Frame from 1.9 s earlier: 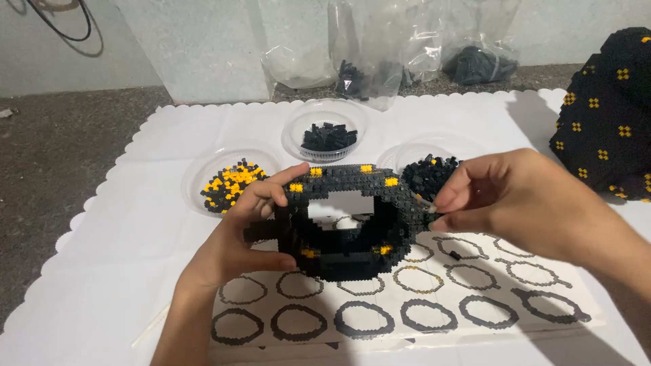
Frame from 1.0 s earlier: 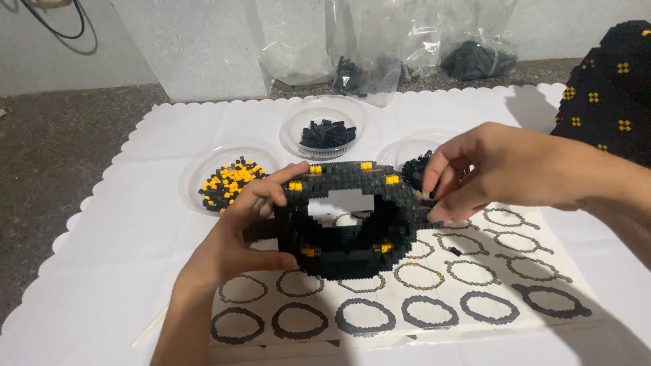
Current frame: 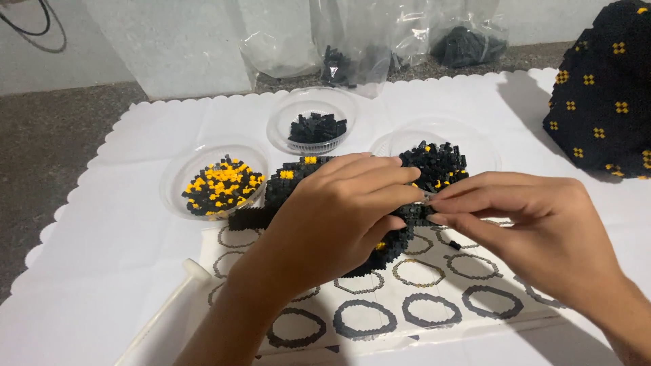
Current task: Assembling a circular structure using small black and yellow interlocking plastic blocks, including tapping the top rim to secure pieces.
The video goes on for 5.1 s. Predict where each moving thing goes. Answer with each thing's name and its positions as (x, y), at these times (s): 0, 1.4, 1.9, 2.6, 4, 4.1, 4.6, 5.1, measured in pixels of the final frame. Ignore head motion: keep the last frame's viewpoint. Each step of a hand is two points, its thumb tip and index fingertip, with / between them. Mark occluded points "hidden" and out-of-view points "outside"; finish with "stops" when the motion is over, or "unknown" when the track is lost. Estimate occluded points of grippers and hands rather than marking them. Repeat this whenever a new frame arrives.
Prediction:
right hand: (446, 219)/(432, 213) (451, 238)/(455, 234) (448, 230)/(451, 240) (447, 235)/(450, 234) (450, 235)/(450, 235) (447, 235)/(452, 239) (444, 229)/(455, 245) (447, 226)/(468, 248)

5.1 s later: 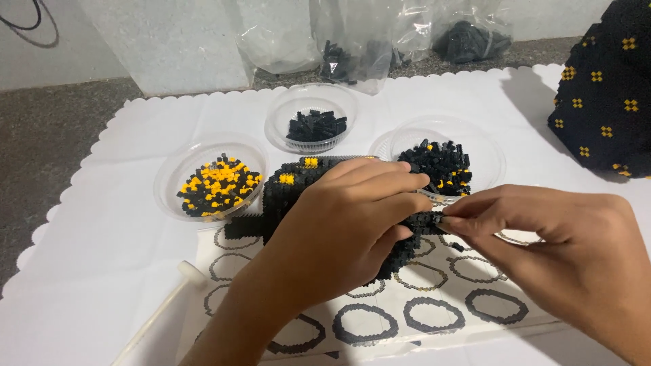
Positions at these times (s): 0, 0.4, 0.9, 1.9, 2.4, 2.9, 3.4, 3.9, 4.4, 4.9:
small white mallet: (161, 307) (161, 307) (161, 307) (161, 288) (399, 243) (417, 249) (415, 241) (425, 249) (431, 250) (428, 245)
left hand: (400, 233)/(421, 211) (401, 233)/(421, 212) (395, 217)/(417, 178) (169, 349)/(188, 315) (386, 289)/(379, 267) (402, 282)/(395, 255) (401, 270)/(393, 244) (403, 277)/(398, 256) (413, 279)/(406, 246) (413, 272)/(404, 239)
right hand: (453, 229)/(474, 253) (450, 225)/(462, 241) (416, 223)/(423, 188) (407, 230)/(418, 201) (411, 232)/(418, 197) (415, 238)/(419, 202) (415, 238)/(419, 196) (417, 239)/(417, 197) (417, 239)/(417, 196) (416, 233)/(414, 194)

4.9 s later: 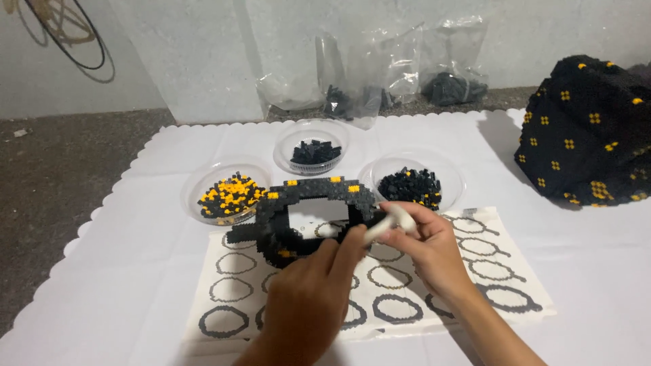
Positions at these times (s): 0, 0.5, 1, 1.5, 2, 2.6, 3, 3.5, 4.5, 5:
black and yellow block ring: (316, 223) (316, 223) (315, 224) (315, 230) (314, 229) (311, 209) (315, 206) stops
small white mallet: (375, 233) (373, 236) (369, 239) (171, 221) (168, 261) (165, 309) (165, 309) hidden hidden hidden
left hand: (365, 251)/(359, 228) (360, 254)/(358, 233) (350, 262)/(356, 236) (160, 244)/(171, 222) (169, 340)/(222, 224) (261, 233)/(251, 202) (269, 237)/(260, 201) (258, 178)/(270, 164) (278, 211)/(272, 180) (278, 211)/(274, 180)
right hand: (381, 236)/(382, 206) (382, 234)/(380, 208) (381, 239)/(381, 210) (378, 238)/(381, 211) (381, 233)/(383, 208) (377, 212)/(381, 187) (375, 214)/(384, 187) (373, 193)/(382, 176) (368, 199)/(388, 174) (379, 198)/(389, 181)

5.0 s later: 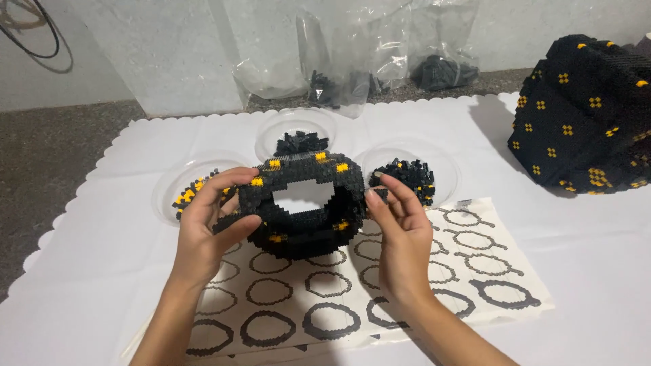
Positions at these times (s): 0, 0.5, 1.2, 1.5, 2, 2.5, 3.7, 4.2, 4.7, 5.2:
small black block: hidden hidden hidden hidden hidden hidden (405, 183) (420, 176) (414, 163) (433, 153)
right hand: (371, 197)/(381, 177) (370, 197)/(382, 175) (363, 200)/(376, 175) (367, 200)/(380, 176) (368, 199)/(383, 179) (368, 201)/(379, 179) (413, 191)/(404, 183) (424, 183)/(417, 171) (418, 162)/(416, 163) (438, 146)/(425, 147)

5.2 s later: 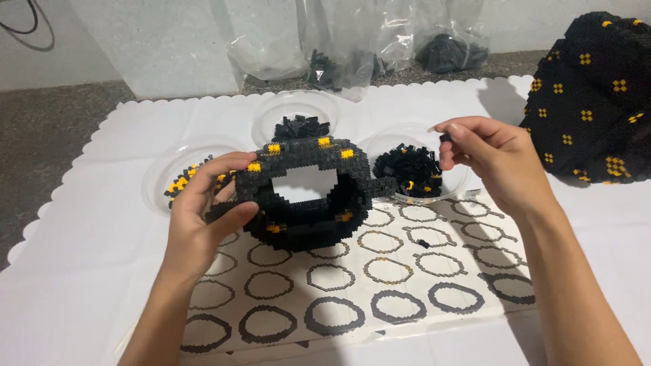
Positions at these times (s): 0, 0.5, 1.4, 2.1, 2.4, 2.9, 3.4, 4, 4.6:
small black block: (445, 137) (488, 111) (486, 111) (389, 192) (382, 193) (368, 212) (370, 201) (359, 200) (354, 198)
left hand: (254, 204)/(250, 168) (254, 206)/(248, 169) (253, 209)/(248, 170) (256, 205)/(247, 167) (251, 199)/(249, 159) (361, 225)/(353, 213) (359, 204)/(364, 202) (341, 197)/(357, 187) (354, 201)/(344, 194)
right hand: (451, 130)/(436, 131) (492, 116)/(487, 107) (492, 113)/(496, 105) (395, 201)/(402, 190) (388, 199)/(388, 190) (382, 214)/(381, 208) (379, 210)/(383, 199) (377, 211)/(387, 172) (378, 212)/(380, 183)

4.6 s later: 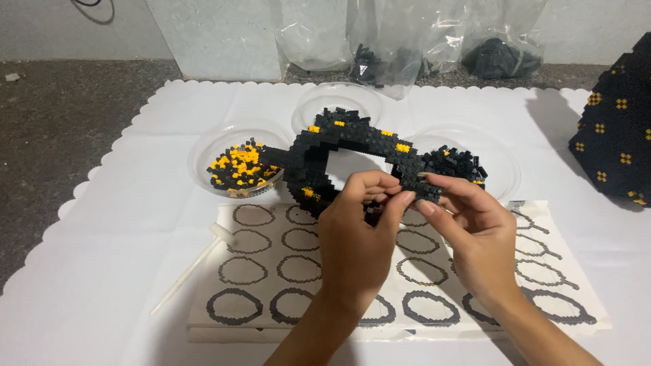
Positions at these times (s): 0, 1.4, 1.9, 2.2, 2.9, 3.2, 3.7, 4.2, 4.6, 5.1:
left hand: (406, 193)/(395, 185) (408, 204)/(398, 198) (410, 203)/(392, 193) (408, 204)/(392, 196) (412, 206)/(389, 190) (413, 205)/(391, 188) (415, 205)/(393, 190) (416, 200)/(397, 184) (416, 200)/(385, 173) (417, 202)/(392, 183)
right hand: (424, 208)/(429, 179) (433, 212)/(431, 195) (428, 214)/(432, 197) (427, 214)/(431, 198) (425, 215)/(428, 203) (428, 213)/(429, 201) (428, 210)/(430, 200) (429, 210)/(432, 197) stops

